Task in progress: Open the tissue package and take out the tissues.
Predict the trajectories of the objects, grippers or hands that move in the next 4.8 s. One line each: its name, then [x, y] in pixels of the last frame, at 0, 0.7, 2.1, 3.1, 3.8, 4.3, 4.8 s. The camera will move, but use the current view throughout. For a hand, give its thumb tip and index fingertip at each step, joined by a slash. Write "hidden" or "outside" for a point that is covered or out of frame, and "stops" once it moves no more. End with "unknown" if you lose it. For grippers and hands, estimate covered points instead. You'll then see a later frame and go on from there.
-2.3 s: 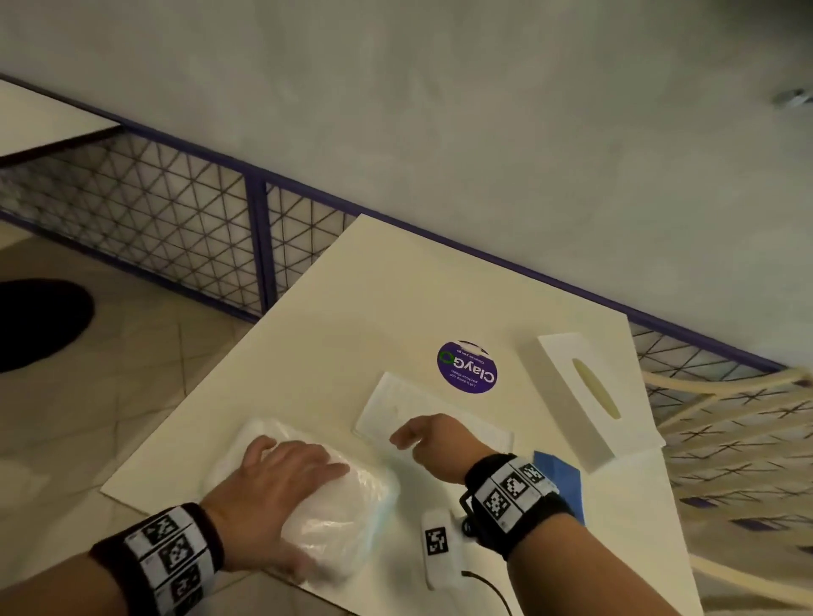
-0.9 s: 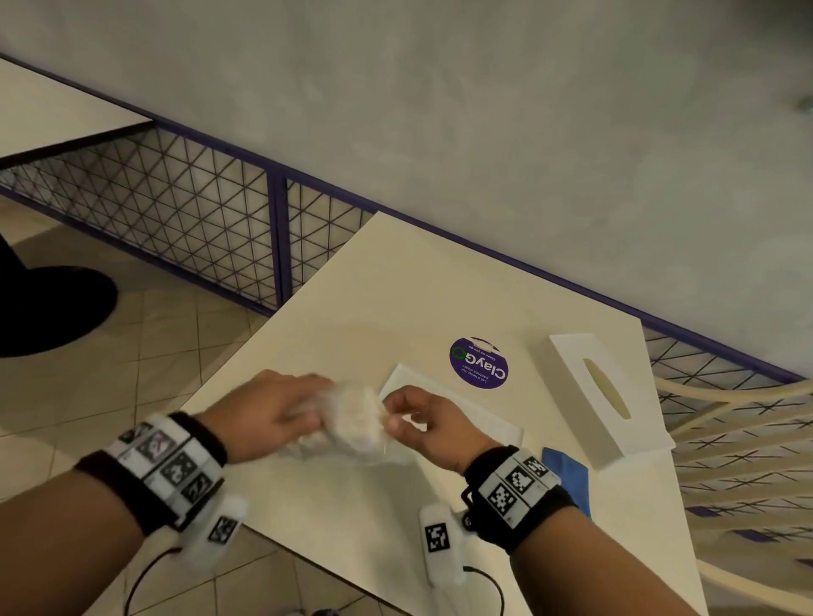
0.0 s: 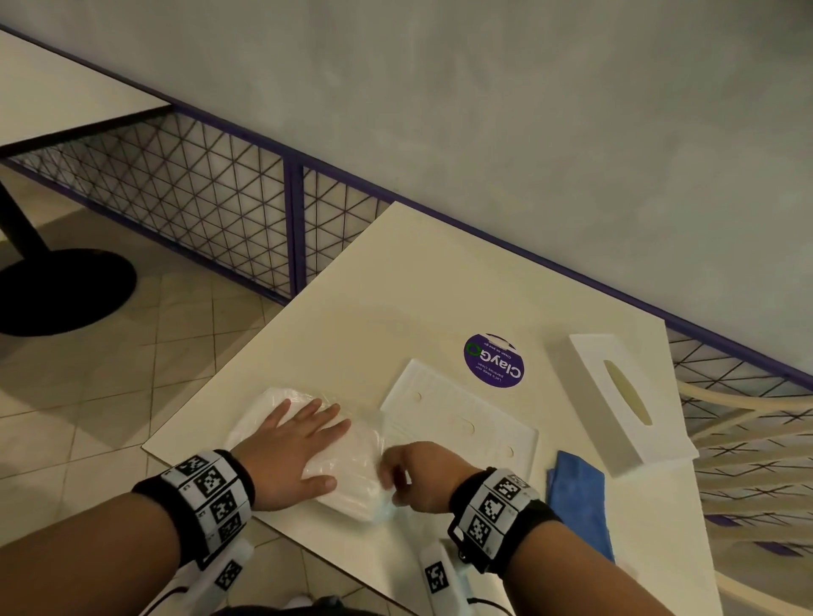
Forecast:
clear plastic tissue bag: [318, 453] [311, 452] [319, 452] [308, 446] [306, 426] [311, 422] [337, 426]
stack of white tissues: hidden hidden hidden hidden [323, 424] [362, 419] [485, 426]
left hand: [337, 478]/[352, 415] [371, 472]/[393, 446] [376, 460]/[396, 452] [235, 398]/[241, 411] [225, 398]/[233, 406] [225, 388]/[223, 385] [334, 366]/[324, 333]
right hand: [402, 493]/[388, 485] [416, 428]/[386, 423] [381, 453]/[387, 423] [371, 430]/[376, 417] [378, 407]/[387, 412] [412, 402]/[424, 417] [538, 434]/[533, 413]

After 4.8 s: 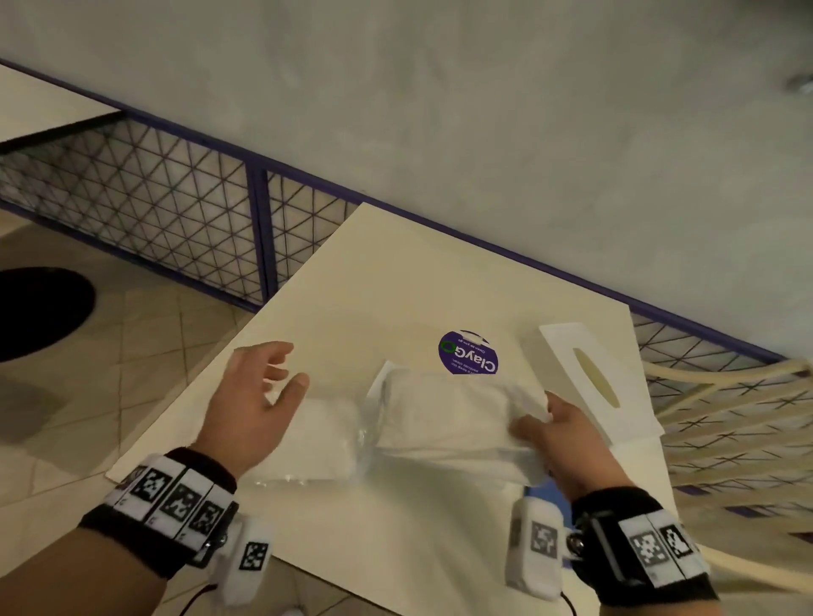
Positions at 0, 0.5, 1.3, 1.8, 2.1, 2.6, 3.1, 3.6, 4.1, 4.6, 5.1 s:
stack of white tissues: [460, 423] [513, 448] [488, 462] [481, 486] [484, 486] [482, 475] [482, 463] [472, 479] [466, 398] [462, 402] [447, 391]
left hand: [304, 376]/[292, 342] [432, 411]/[421, 384] [435, 446]/[437, 396] [423, 481]/[417, 441] [426, 456]/[417, 444] [415, 438]/[407, 435] [421, 450]/[411, 420] [403, 486]/[417, 458] [413, 382]/[395, 348] [408, 425]/[426, 411] [401, 379]/[408, 358]
right hand: [512, 427]/[506, 406] [562, 423]/[533, 420] [524, 504]/[501, 448] [525, 529]/[502, 468] [527, 525]/[504, 464] [514, 493]/[503, 455] [502, 489]/[502, 452] [491, 508]/[500, 488] [482, 419]/[497, 414] [465, 458]/[456, 430] [454, 417]/[444, 396]

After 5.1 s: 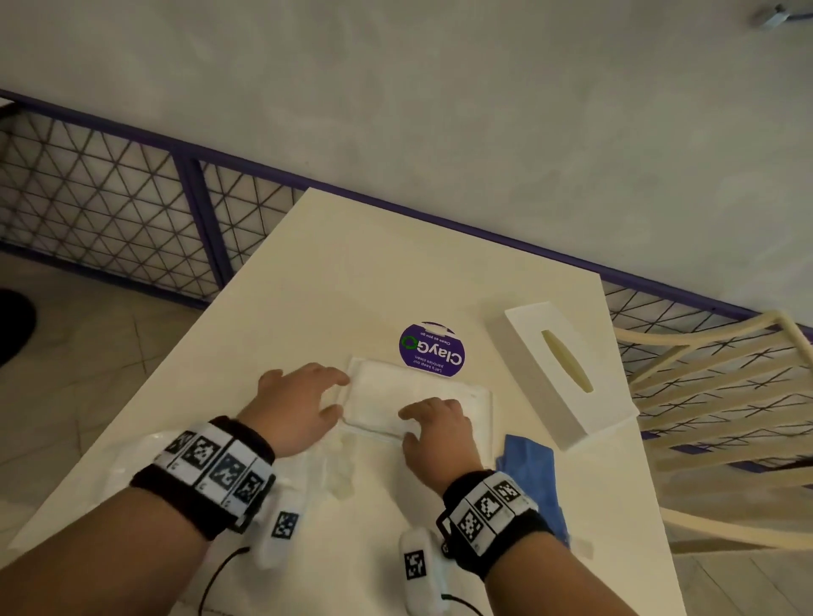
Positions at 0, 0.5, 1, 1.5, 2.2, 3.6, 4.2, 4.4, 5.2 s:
clear plastic tissue bag: [133, 464] [166, 502] [154, 508] [174, 499] [191, 491] [143, 455] [162, 448] stops
stack of white tissues: hidden hidden hidden hidden [233, 481] [469, 437] [413, 473] [406, 498] [420, 402]
left hand: [344, 397]/[352, 370] [200, 564]/[190, 435] [191, 560]/[174, 444] [197, 553]/[181, 444] [199, 554]/[180, 447] [274, 481]/[247, 396] [346, 486]/[354, 465] [333, 508]/[353, 485] [370, 380]/[353, 348]
right hand: [410, 429]/[399, 405] [323, 432]/[298, 431] [329, 446]/[314, 449] [285, 448]/[276, 422] [275, 460]/[291, 433] [520, 443]/[527, 420] [450, 509]/[460, 486] [445, 532]/[450, 504] [470, 398]/[501, 379]

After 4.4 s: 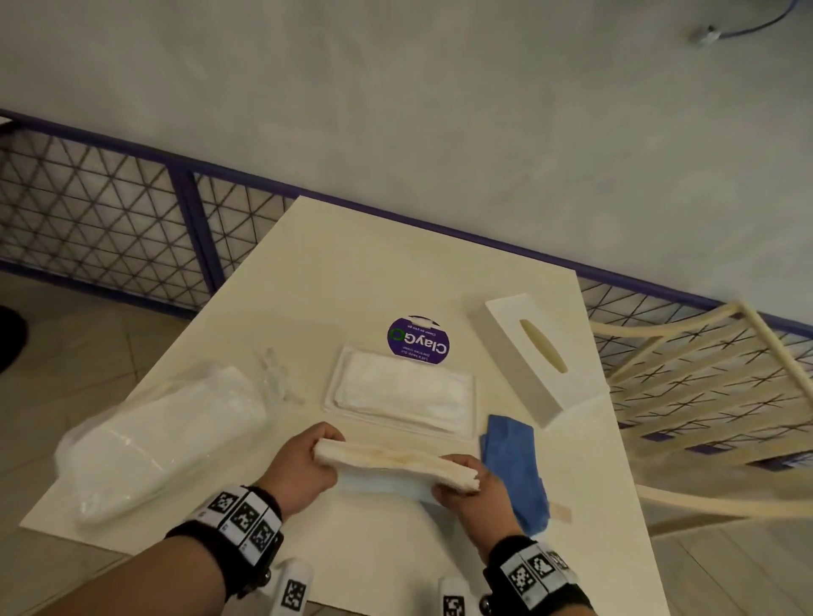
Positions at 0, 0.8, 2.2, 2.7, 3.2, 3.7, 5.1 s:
clear plastic tissue bag: [168, 438] [168, 438] [169, 436] [179, 459] [176, 458] [191, 459] [140, 443]
stack of white tissues: [396, 470] [410, 380] [402, 385] stops
stack of white tissues: [168, 442] [168, 442] [168, 442] [179, 459] [185, 452] [200, 439] [383, 463]
left hand: [328, 478]/[346, 454] [361, 365]/[345, 337] [156, 485]/[132, 451] [163, 511]/[144, 454] [159, 507]/[134, 449] [142, 506]/[136, 467] [314, 481]/[334, 436]
right hand: [433, 498]/[436, 471] [455, 379]/[483, 363] [219, 398]/[218, 374] [219, 423]/[239, 399] [233, 433]/[238, 416] [235, 410]/[251, 410] [424, 497]/[428, 451]

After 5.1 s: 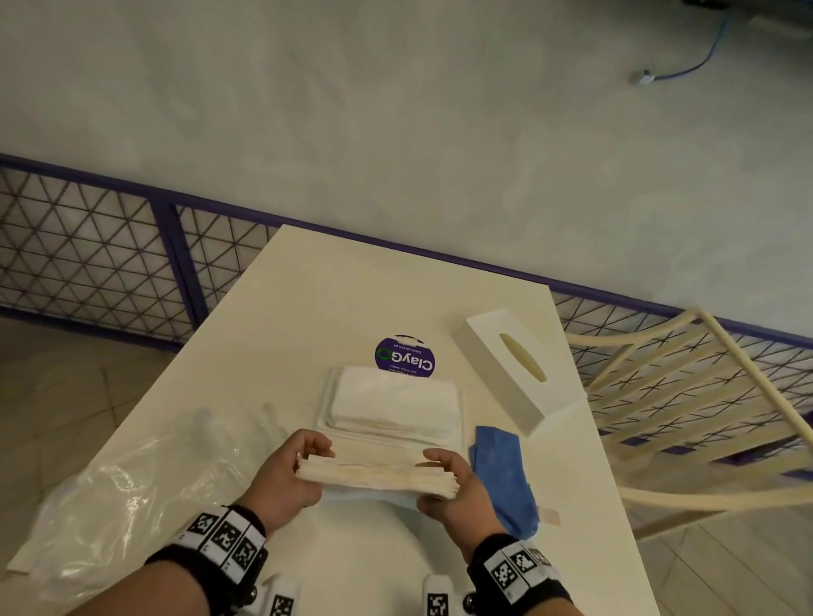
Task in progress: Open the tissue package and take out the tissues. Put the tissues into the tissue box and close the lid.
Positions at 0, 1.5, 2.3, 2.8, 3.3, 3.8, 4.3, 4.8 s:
stack of white tissues: [377, 478] [405, 378] [399, 390] stops
left hand: [311, 500]/[329, 455] [357, 370]/[339, 346] [369, 404]/[379, 379] [273, 413]/[279, 393] unknown
right hand: [419, 509]/[420, 463] [447, 386]/[454, 387] [424, 400]/[415, 387] [369, 412]/[364, 403] unknown

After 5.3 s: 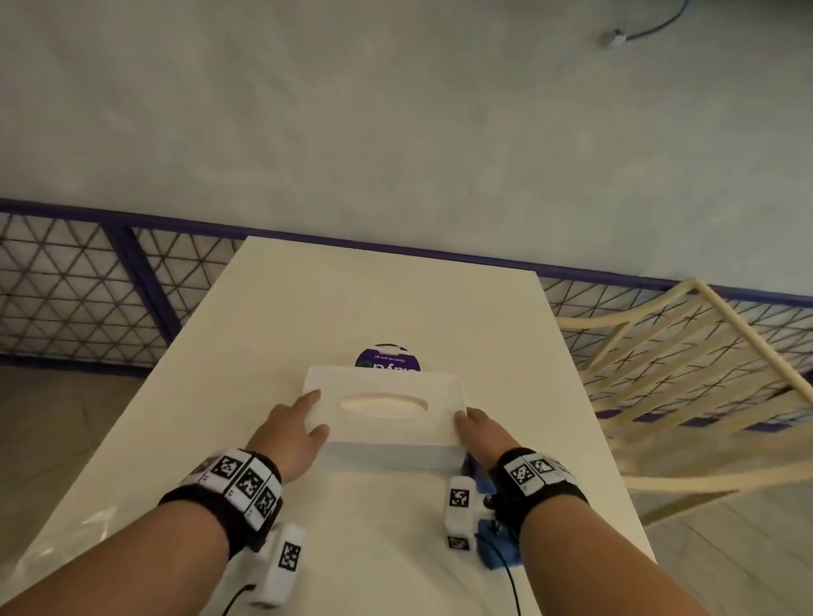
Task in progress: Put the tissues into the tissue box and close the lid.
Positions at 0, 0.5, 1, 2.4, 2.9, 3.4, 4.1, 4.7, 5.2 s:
stack of white tissues: [384, 406] [384, 406] [379, 403] [362, 411] [362, 411] [358, 409] [368, 406] [381, 404] [380, 365]
white slotted tissue box lid: [384, 411] [381, 413] [380, 413] [382, 417] [382, 417] [381, 415] [382, 412] [384, 414] [382, 378]
left hand: [325, 421]/[314, 387] [295, 424]/[316, 385] [295, 412]/[310, 370] [288, 436]/[320, 379] [286, 437]/[319, 379] [282, 440]/[318, 379] [281, 440]/[319, 380] [318, 442]/[322, 433] [316, 433]/[331, 394]
right hand: [458, 412]/[459, 416] [449, 418]/[457, 378] [430, 417]/[450, 377] [383, 413]/[385, 418] [379, 414]/[380, 411] [367, 407]/[367, 413] [386, 398]/[389, 402] [436, 448]/[437, 424] [436, 410]/[427, 398]

